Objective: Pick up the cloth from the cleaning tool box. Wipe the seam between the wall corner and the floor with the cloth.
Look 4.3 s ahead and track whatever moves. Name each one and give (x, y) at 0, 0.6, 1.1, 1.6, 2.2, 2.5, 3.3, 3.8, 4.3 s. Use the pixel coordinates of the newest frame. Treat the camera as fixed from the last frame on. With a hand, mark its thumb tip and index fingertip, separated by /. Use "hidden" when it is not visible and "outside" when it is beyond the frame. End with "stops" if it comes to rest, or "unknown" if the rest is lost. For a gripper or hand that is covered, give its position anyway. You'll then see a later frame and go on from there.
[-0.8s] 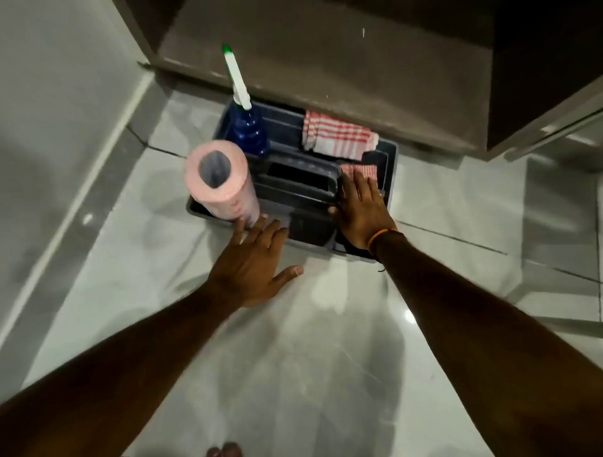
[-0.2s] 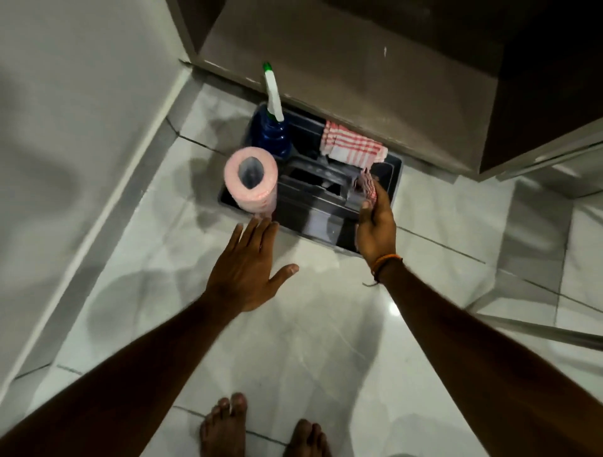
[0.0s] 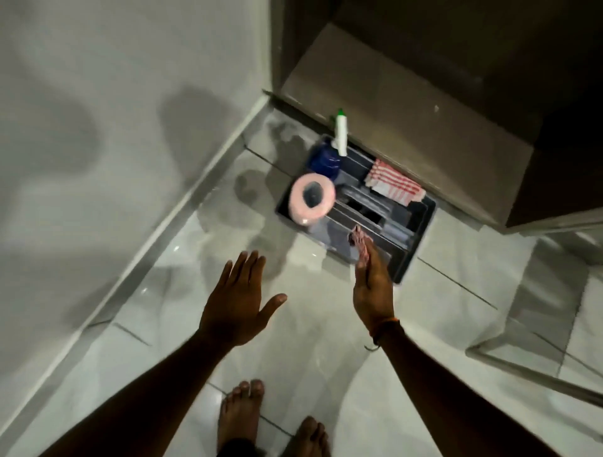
small red checkered cloth: (359, 242) (189, 280) (243, 165) (237, 176) (170, 252) (150, 275) (124, 308) (218, 193) (216, 191)
left hand: (283, 292)/(259, 259) (173, 354)/(148, 332) (175, 355)/(149, 335) (173, 356)/(149, 332) (166, 356)/(148, 334) (164, 356)/(148, 334) (166, 358)/(148, 337) (169, 361)/(149, 338) (170, 343)/(154, 327)
right hand: (361, 258)/(362, 237) (212, 302)/(186, 289) (228, 188)/(234, 165) (235, 196)/(232, 176) (191, 274)/(163, 262) (179, 292)/(144, 287) (148, 319)/(120, 320) (215, 217)/(213, 194) (229, 214)/(208, 198)

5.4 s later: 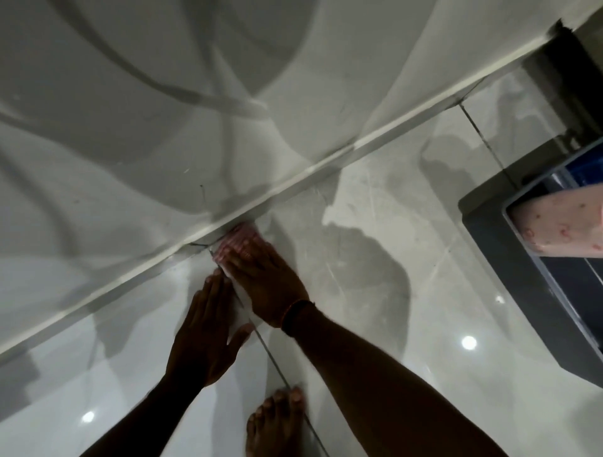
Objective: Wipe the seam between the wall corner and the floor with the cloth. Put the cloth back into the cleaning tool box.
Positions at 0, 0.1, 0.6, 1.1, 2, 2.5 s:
small red checkered cloth: (236, 243) (246, 241) (477, 113) (282, 212) outside outside
left hand: (249, 324)/(223, 280) (250, 323)/(223, 278) (247, 318)/(226, 279) (253, 317)/(228, 277) (513, 402)/(449, 291) (601, 380)/(585, 311)
right hand: (254, 284)/(226, 256) (271, 271)/(237, 249) (438, 133)/(451, 113) (269, 259)/(261, 220) outside outside

